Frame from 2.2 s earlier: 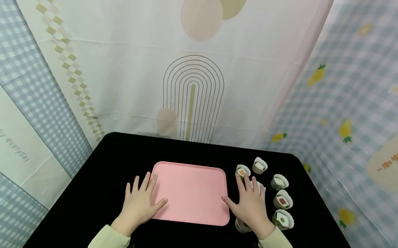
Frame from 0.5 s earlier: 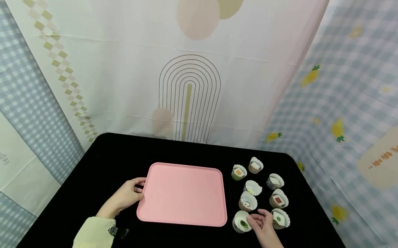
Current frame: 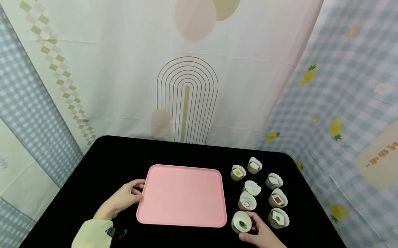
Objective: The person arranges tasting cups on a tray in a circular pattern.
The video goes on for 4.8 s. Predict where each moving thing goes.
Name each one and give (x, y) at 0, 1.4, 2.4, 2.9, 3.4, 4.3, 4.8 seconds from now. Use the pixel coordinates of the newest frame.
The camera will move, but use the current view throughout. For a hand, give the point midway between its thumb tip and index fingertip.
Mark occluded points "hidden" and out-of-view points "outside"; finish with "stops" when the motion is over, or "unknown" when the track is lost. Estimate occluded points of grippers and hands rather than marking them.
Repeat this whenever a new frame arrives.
white paper cup with green leaf piece: (241, 223) (220, 199) (189, 172) stops
right hand: (244, 221) (218, 198) (190, 172) (188, 173) (188, 173) (221, 184) (243, 188)

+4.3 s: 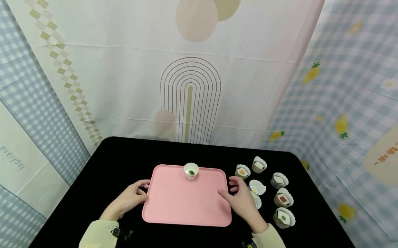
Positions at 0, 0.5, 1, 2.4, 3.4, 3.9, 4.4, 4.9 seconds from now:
paper cup with ring-patterned piece: (256, 201) (256, 201) (256, 201) (248, 203) (226, 193) (212, 190) (209, 188) (207, 184)
right hand: (225, 183) (247, 187) (253, 194) (245, 204) (224, 192) (210, 190) (207, 189) (207, 184)

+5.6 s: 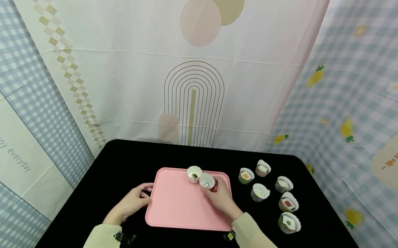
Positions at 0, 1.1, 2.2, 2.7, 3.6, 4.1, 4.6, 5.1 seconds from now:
paper cup with yellow piece: (260, 192) (260, 192) (257, 193) (250, 191) (216, 197) stops
right hand: (207, 183) (260, 181) (257, 194) (249, 191) (215, 197) (214, 198) (216, 195) (244, 195)

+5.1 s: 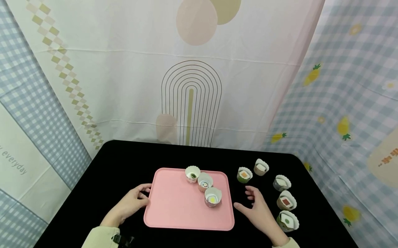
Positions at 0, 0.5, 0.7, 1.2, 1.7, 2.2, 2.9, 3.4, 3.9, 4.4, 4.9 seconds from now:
paper cup with green-dot sushi piece: (288, 221) (288, 221) (288, 221) (288, 221) (286, 221) (265, 215) (225, 215) (220, 217) (214, 214) (204, 211) (201, 211)
right hand: (242, 194) (273, 199) (283, 203) (288, 214) (283, 219) (263, 213) (222, 214) (220, 218) (219, 217) (210, 216) (210, 213)

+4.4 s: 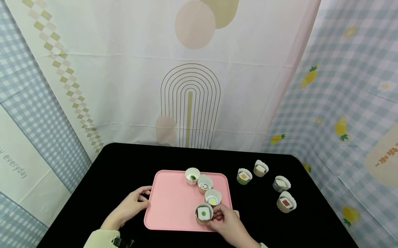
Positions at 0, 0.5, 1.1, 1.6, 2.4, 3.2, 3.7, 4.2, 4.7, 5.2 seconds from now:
paper cup with red-square sushi piece: (286, 202) (286, 202) (286, 202) (286, 202) (286, 201) (284, 202) (279, 204) (267, 198) (240, 192) (208, 195)
right hand: (210, 217) (210, 215) (232, 206) (256, 196) (285, 197) (278, 205) (277, 206) (264, 199) (237, 191) (204, 195)

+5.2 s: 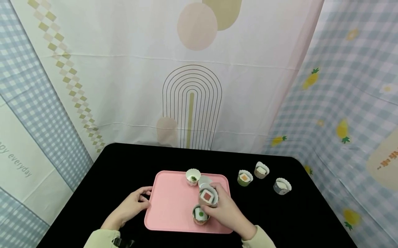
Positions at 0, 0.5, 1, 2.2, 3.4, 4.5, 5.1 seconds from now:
paper cup with red-square sushi piece: (208, 196) (185, 201) (182, 205) (184, 210) stops
right hand: (205, 196) (185, 203) (183, 207) (184, 209) (240, 182) (289, 179) (277, 185)

